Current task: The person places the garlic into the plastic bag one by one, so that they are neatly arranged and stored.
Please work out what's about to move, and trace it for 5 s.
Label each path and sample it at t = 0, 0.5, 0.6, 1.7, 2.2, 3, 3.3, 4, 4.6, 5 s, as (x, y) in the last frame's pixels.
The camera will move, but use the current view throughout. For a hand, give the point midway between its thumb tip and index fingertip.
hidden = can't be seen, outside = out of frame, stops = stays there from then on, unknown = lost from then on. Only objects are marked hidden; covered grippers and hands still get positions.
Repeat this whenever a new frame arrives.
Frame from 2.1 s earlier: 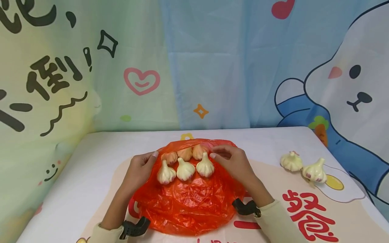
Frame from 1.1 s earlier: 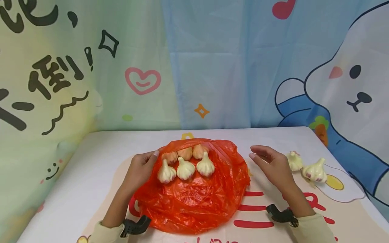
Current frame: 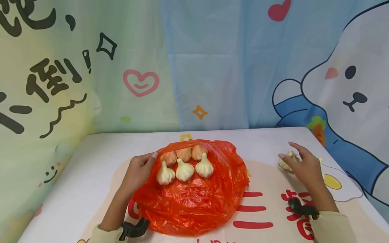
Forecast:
white garlic bulb: (288, 162) (288, 162) (288, 162) (278, 161) (269, 159) (253, 159) (245, 161) (223, 167) (201, 171) (190, 180)
right hand: (288, 146) (286, 149) (286, 150) (281, 150) (272, 149) (255, 149) (247, 151) (225, 158) (201, 163) (191, 173)

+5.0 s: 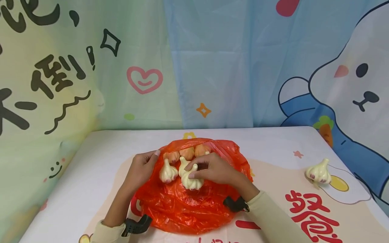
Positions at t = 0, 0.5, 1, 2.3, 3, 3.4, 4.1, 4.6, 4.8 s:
white garlic bulb: (192, 179) (184, 190) (184, 188) stops
right hand: (193, 172) (183, 183) (183, 181) (189, 174) (205, 175) (220, 173) (270, 160) (321, 153) (331, 153)

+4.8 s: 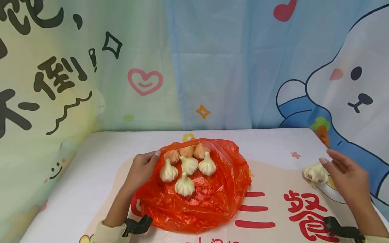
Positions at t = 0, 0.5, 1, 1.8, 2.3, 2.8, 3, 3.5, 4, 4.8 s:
white garlic bulb: (315, 173) (315, 173) (313, 173) (303, 173) (291, 171) (278, 167) (274, 166) (256, 167) (237, 163) (207, 174)
right hand: (327, 154) (327, 157) (314, 162) (304, 161) (289, 159) (276, 155) (272, 154) (253, 156) (234, 154) (204, 167)

